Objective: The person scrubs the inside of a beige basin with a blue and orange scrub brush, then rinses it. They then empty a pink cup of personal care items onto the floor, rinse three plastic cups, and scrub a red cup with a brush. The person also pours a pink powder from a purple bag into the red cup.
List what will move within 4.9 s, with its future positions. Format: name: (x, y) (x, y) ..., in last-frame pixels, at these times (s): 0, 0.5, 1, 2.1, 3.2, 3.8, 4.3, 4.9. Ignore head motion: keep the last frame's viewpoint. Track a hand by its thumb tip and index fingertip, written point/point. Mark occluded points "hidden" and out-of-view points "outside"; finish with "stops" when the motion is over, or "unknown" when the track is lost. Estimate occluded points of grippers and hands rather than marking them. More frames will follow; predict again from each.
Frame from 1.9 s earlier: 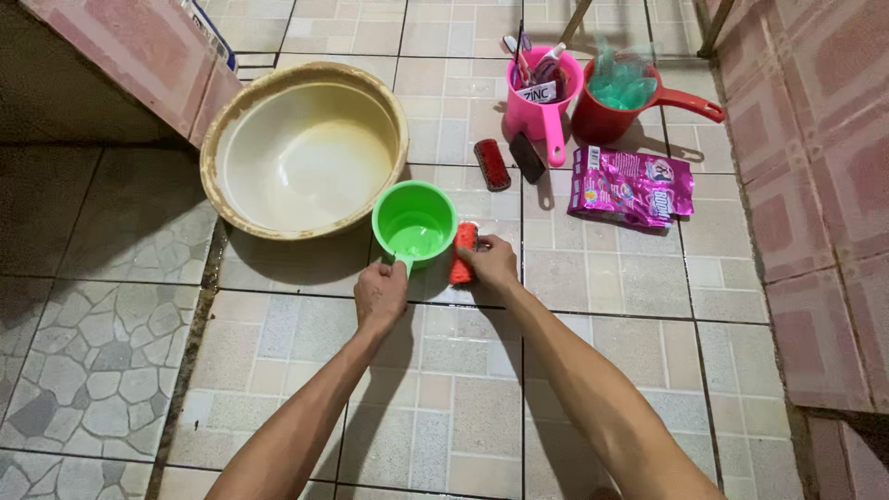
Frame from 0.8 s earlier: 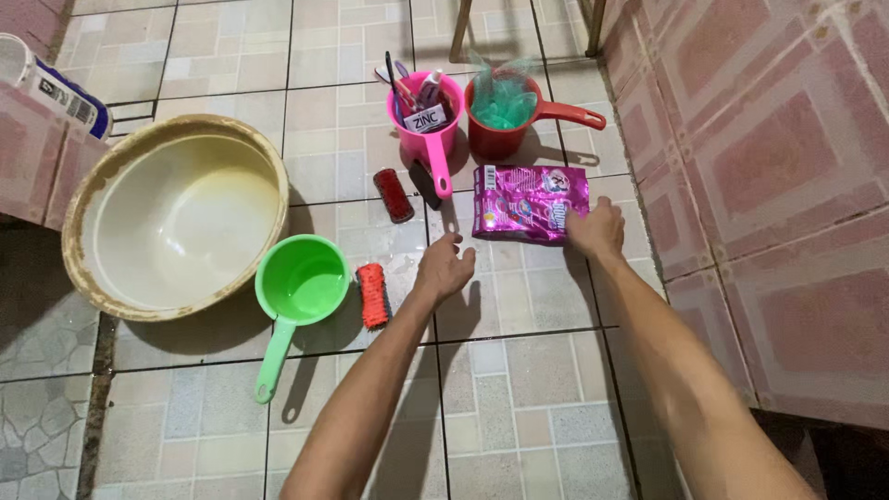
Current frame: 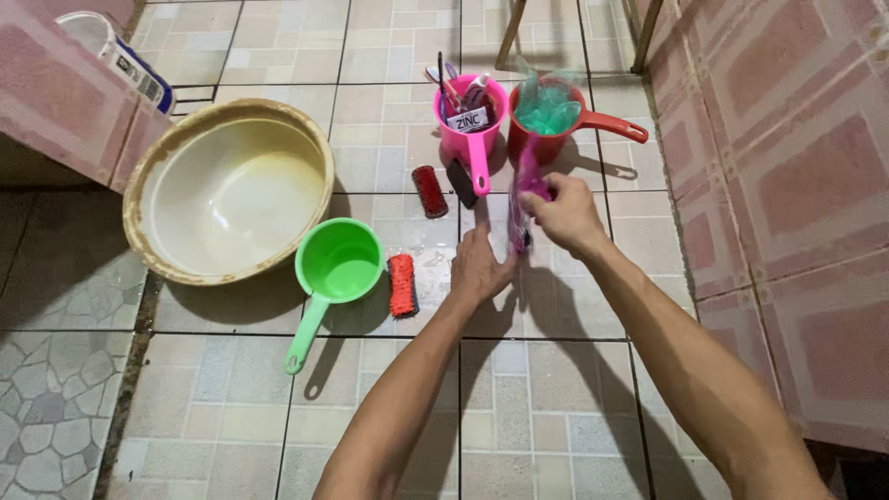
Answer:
purple detergent bag: (525, 199) (440, 206) (391, 150) (415, 151) (361, 173) stops
pink plastic dipper cup: (469, 117) (469, 117) (469, 117) (466, 115) (492, 189) (493, 190) (500, 226) (496, 236)
blue comb: (442, 81) (442, 81) (442, 81) (442, 81) (442, 81) (442, 81) (486, 186) (470, 190)
dark gray scouring sponge: (461, 183) (462, 183) (462, 182) (447, 199) stops
left hand: (517, 256)/(484, 222) (447, 230)/(447, 233) (405, 204)/(403, 194) (427, 208)/(389, 172) (358, 191)/(334, 186) (494, 231)/(494, 248) (476, 259)/(468, 274) (480, 266)/(475, 280)
right hand: (522, 195)/(529, 199) (442, 189)/(443, 197) (466, 205)/(487, 189) (484, 177)/(473, 196) (471, 274)/(476, 283) (521, 195)/(516, 191) (496, 179)/(501, 148) (465, 194)/(460, 180)

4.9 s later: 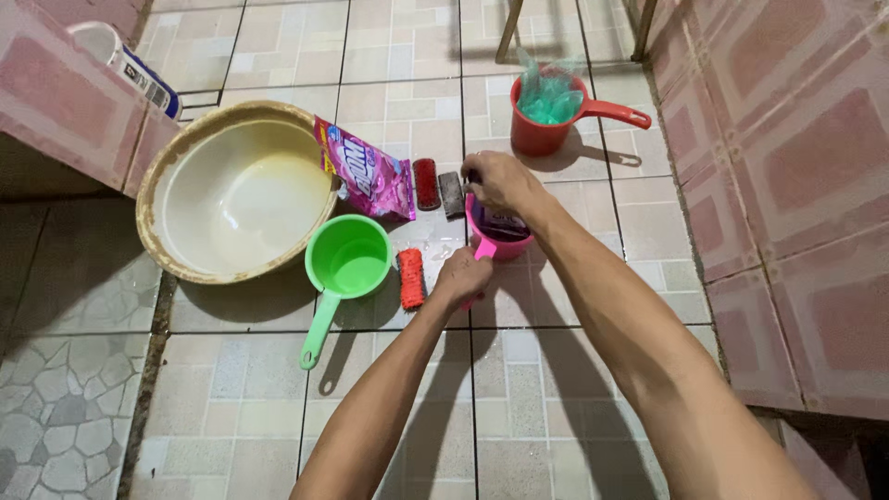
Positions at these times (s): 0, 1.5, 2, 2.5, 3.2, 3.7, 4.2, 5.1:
pink plastic dipper cup: (500, 225) (505, 196) (511, 196) (509, 195) (512, 193) (513, 190) (520, 193) (515, 200)
blue comb: (472, 181) (594, 208) (603, 207) stops
red and white toothpaste tube: (514, 163) (514, 163) (514, 163) (529, 178) (599, 150) (616, 206) (623, 203) (630, 195)
left hand: (486, 257)/(482, 270) (504, 236)/(501, 243) (507, 237)/(499, 237) (507, 235)/(489, 231) (508, 234)/(491, 231) (511, 232)/(495, 231) (514, 235)/(496, 233) (516, 238)/(495, 231)
right hand: (467, 185)/(462, 171) (590, 242)/(587, 259) (552, 178)/(569, 174) (530, 179)/(537, 171) (623, 166)/(623, 159) (616, 225)/(622, 227) (613, 212)/(621, 211) (520, 189)/(530, 186)

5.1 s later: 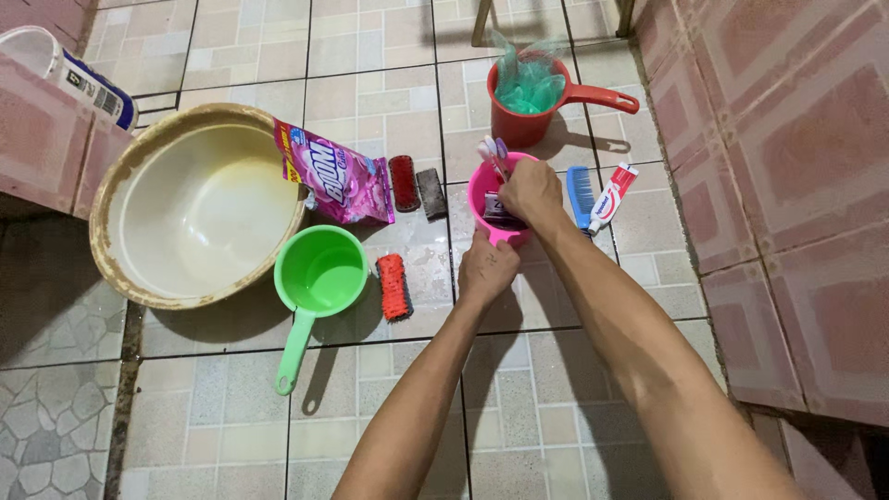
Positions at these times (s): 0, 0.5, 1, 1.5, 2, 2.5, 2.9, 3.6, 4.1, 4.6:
pink plastic dipper cup: (501, 199) (506, 198) (510, 197) (506, 196) (509, 195) (514, 188) (516, 186) stops
bunch of toothbrushes: (496, 157) (480, 171) (475, 186) (466, 190) (543, 119) (623, 192) (608, 215) (610, 215) (621, 219) (621, 219)
double ZINC shampoo sachet: (496, 207) (496, 207) (496, 207) (496, 207) (496, 207) (496, 207) (496, 207) (496, 207) (496, 207) (513, 200)
right hand: (507, 186)/(517, 181) (485, 194)/(499, 189) (487, 197)/(482, 188) (481, 197)/(473, 189) (525, 124)/(520, 137) (613, 190)/(620, 200) (599, 219)/(619, 220) (603, 207)/(624, 190) (526, 173)/(532, 167) (522, 189)/(524, 189)

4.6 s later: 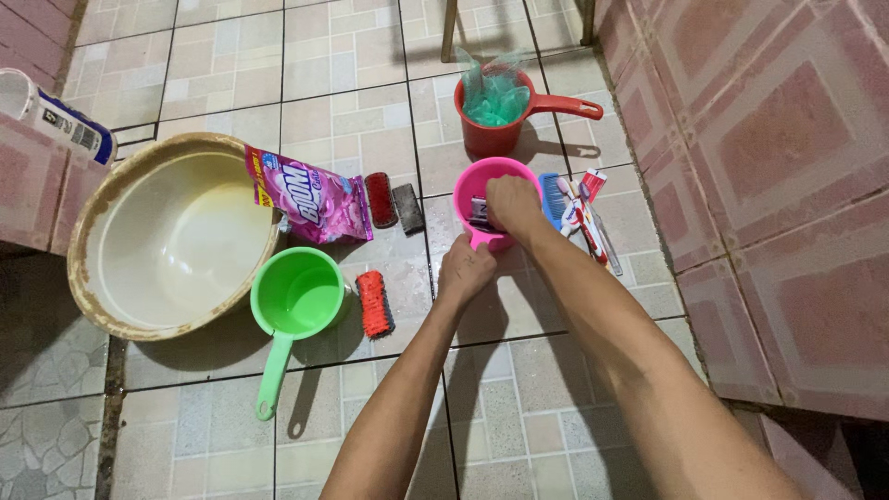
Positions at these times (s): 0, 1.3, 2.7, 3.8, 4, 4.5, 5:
double ZINC shampoo sachet: (482, 212) (635, 167) (634, 205) stops
single ZINC shampoo sachet: hidden (500, 196) (501, 195) (554, 159) (611, 185) (610, 210) (610, 210)
right hand: (498, 201)/(500, 201) (663, 158)/(656, 150) (523, 181)/(527, 176) (571, 138)/(572, 131) (621, 159)/(620, 154) (636, 193)/(631, 185) (585, 156)/(592, 150)

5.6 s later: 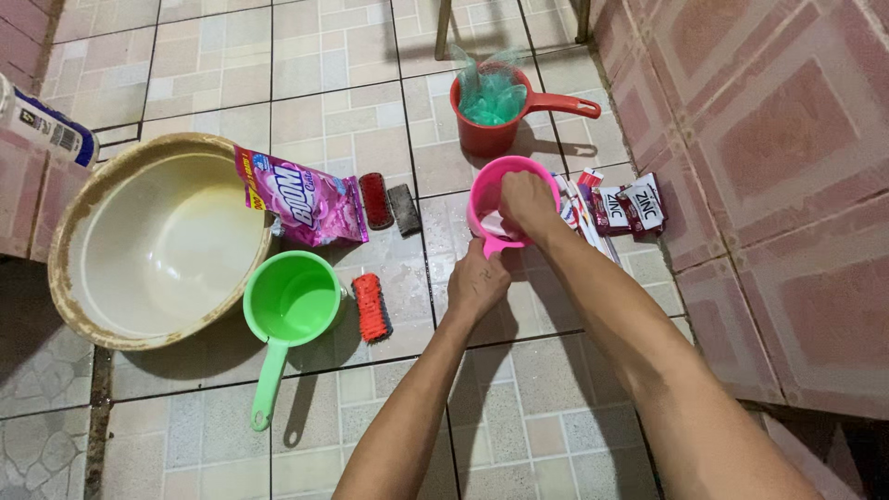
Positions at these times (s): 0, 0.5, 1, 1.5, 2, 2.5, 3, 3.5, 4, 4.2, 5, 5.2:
pink plastic dipper cup: (511, 201) (509, 200) (512, 201) (517, 211) (516, 214) (477, 204) (461, 201) (462, 201) (470, 208) (476, 211) (476, 211) (468, 205)
white and pink soap box: (495, 222) (490, 219) (493, 222) (494, 227) (495, 224) (512, 178) (543, 205) (527, 215) (521, 222) stops
beige and red sachet: (527, 191) (527, 191) (527, 191) (527, 191) (527, 191) (527, 191) (527, 191) (527, 191) (527, 191) (490, 210) (492, 216) (499, 196)
left hand: (497, 253)/(484, 240) (495, 251)/(483, 244) (494, 253)/(483, 241) (493, 255)/(481, 246) (490, 260)/(481, 247) (467, 248)/(459, 241) (450, 245)/(435, 236) (451, 246)/(439, 239) (477, 258)/(467, 255) (497, 264)/(486, 260) (496, 261)/(484, 261) (486, 256)/(474, 257)
right hand: (510, 206)/(514, 201) (492, 235)/(499, 211) (491, 238)/(480, 218) (493, 235)/(502, 236) (492, 236)/(491, 237) (518, 175)/(506, 166) (542, 197)/(547, 195) (524, 209)/(539, 203) (493, 195)/(511, 191) (494, 197)/(511, 188) (501, 203)/(507, 204) (516, 187)/(524, 188)

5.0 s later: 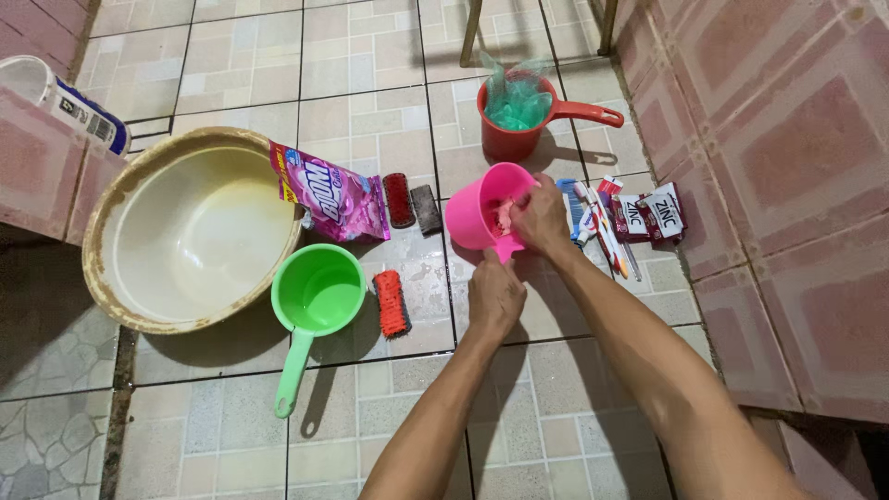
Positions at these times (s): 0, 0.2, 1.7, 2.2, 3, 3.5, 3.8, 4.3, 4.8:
pink plastic dipper cup: (492, 208) (484, 203) (471, 199) (294, 215) (33, 380) (117, 363) (101, 377) stops
beige and red sachet: (506, 215) (513, 195) (661, 236) stops
beige basin: (192, 229) (192, 229) (192, 229) (192, 229) (192, 229) (176, 210) (172, 216) stops
left hand: (510, 259)/(497, 259) (500, 254)/(487, 255) (470, 250)/(469, 251) (311, 272)/(324, 282) (92, 413)/(128, 422) (155, 387)/(155, 393) (201, 352)/(162, 342) (355, 269)/(350, 240) (447, 236)/(445, 210)
right hand: (515, 203)/(520, 204) (530, 188)/(538, 189) (575, 204)/(586, 184) (371, 185)/(371, 208) (211, 321)/(214, 301) (237, 296)/(232, 271) (273, 260)/(268, 240) (394, 198)/(395, 184) (511, 153)/(519, 125)

